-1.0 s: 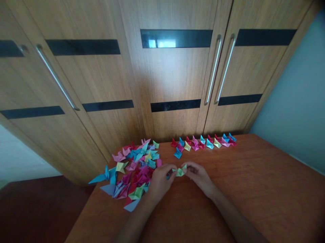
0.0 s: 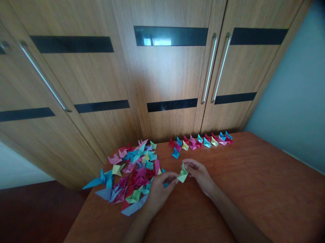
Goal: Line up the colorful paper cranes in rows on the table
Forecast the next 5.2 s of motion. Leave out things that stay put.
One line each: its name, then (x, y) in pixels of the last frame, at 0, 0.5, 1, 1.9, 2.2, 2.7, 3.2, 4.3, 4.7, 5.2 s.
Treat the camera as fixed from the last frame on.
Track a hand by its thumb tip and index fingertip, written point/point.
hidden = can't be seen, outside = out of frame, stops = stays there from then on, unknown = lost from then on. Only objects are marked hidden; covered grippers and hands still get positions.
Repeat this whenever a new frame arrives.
pale green paper crane: (183, 175) (184, 172) (184, 163) (185, 150) stops
pink paper crane: (120, 195) (120, 195) (120, 195) (120, 195) (120, 195) (120, 195) (121, 193) (175, 175) (174, 175) (178, 175)
left hand: (177, 181)/(180, 179) (179, 177)/(183, 176) (187, 158)/(188, 159) (184, 159)/(186, 157) (143, 177)/(145, 172) (114, 205)/(117, 201) (113, 204)/(115, 198) (169, 176)/(172, 172) (169, 175)/(172, 175) (171, 176)/(174, 173)
right hand: (186, 166)/(183, 163) (189, 163)/(186, 161) (196, 164)/(191, 160) (195, 164)/(192, 160) (195, 165)/(191, 162) (195, 165)/(192, 162) (195, 165)/(191, 162) (180, 173)/(178, 172) (178, 174)/(177, 173) (184, 169)/(180, 173)

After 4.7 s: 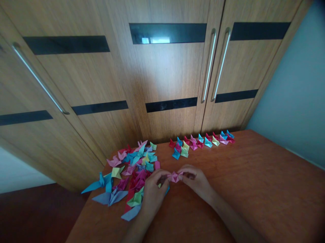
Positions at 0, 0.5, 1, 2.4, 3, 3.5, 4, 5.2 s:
pink paper crane: (175, 178) (178, 178) (186, 179) hidden hidden (192, 152) stops
left hand: (170, 178)/(172, 177) (171, 178)/(175, 175) (180, 186)/(184, 185) (198, 153)/(197, 155) (193, 153)/(195, 155) (189, 154)/(190, 155) (153, 170)/(155, 167) (122, 189)/(129, 181)
right hand: (179, 176)/(178, 175) (185, 171)/(181, 175) (187, 169)/(183, 167) (205, 159)/(201, 157) (205, 159)/(201, 157) (205, 159)/(201, 157) (200, 163)/(196, 161) (179, 182)/(176, 184)

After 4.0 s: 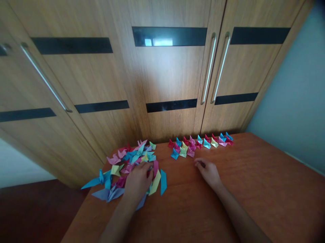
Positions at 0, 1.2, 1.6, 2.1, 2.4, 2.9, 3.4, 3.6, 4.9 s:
magenta paper crane: (121, 182) (121, 182) (124, 181) (129, 166) (166, 168) (170, 177) (171, 179) (171, 179) (181, 172)
left hand: (151, 168)/(154, 166) (120, 186)/(128, 179) (118, 182)/(125, 179) (122, 171)/(124, 166) (159, 171)/(163, 167) (166, 181)/(169, 175) (167, 181)/(170, 180) (166, 181)/(170, 180) (177, 178)/(178, 174)
right hand: (198, 164)/(194, 162) (176, 182)/(173, 183) (177, 182)/(173, 184) (175, 180)/(173, 182) (179, 171)/(175, 169) (174, 177)/(173, 175) (174, 178)/(172, 179) (174, 178)/(173, 180) (197, 157)/(192, 160)

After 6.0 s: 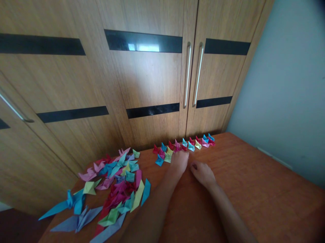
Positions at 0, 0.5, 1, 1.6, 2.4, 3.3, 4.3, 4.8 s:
green paper crane: (110, 217) (110, 217) (110, 217) (110, 221) (115, 203) (140, 184) (142, 196) (142, 196)
left hand: (187, 156)/(187, 158) (167, 158)/(169, 158) (101, 213)/(105, 206) (100, 228)/(107, 218) (103, 212)/(108, 206) (134, 186)/(138, 182) (139, 196)/(142, 195) (137, 195)/(142, 196)
right hand: (193, 166)/(192, 169) (190, 165)/(192, 168) (187, 161)/(189, 158) (186, 167)/(189, 169) (187, 161)/(189, 157) (176, 163)/(178, 162) (148, 195)/(149, 199) (149, 194)/(150, 199)

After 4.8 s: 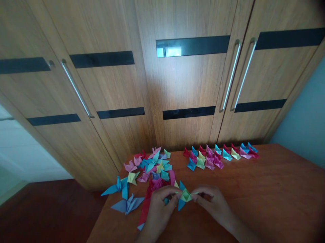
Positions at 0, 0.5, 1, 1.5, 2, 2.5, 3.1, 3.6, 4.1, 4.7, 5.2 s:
green paper crane: (185, 196) (231, 163) (227, 162) stops
turquoise paper crane: (166, 203) (166, 203) (166, 203) (166, 203) (166, 203) (166, 203) (170, 200) (182, 194) (184, 193) (191, 183) (242, 165)
left hand: (179, 194)/(183, 195) (175, 188)/(178, 187) (173, 189)/(177, 188) (169, 187)/(173, 185) (154, 188)/(157, 185) (160, 208)/(165, 205) (163, 200)/(169, 197) (177, 195)/(183, 191) (179, 194)/(182, 192) (176, 193)/(178, 187) (176, 196)/(179, 192)
right hand: (191, 195)/(191, 200) (236, 167)/(237, 168) (232, 168)/(233, 167) (229, 165)/(232, 166) (201, 180)/(200, 183) (196, 189)/(194, 192) (192, 192)/(189, 194) (190, 197)/(188, 198) (190, 195)/(187, 195) (200, 185)/(197, 186) (247, 170)/(250, 172)

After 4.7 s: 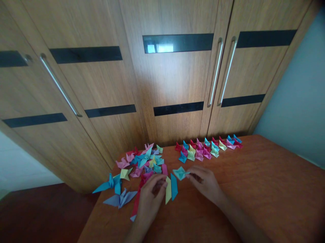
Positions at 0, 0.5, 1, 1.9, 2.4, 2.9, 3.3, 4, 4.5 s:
turquoise paper crane: (180, 173) (228, 155) (224, 153) stops
left hand: (166, 184)/(168, 179) (167, 186)/(170, 182) (165, 187)/(169, 181) (154, 180)/(158, 175) (144, 177)/(146, 172) (149, 171)/(152, 169) (153, 163)/(157, 164) (150, 167)/(157, 167) (157, 168)/(162, 165)
right hand: (189, 175)/(187, 176) (232, 159)/(235, 161) (227, 157)/(228, 157) (196, 166)/(195, 167) (186, 180)/(185, 184) stops

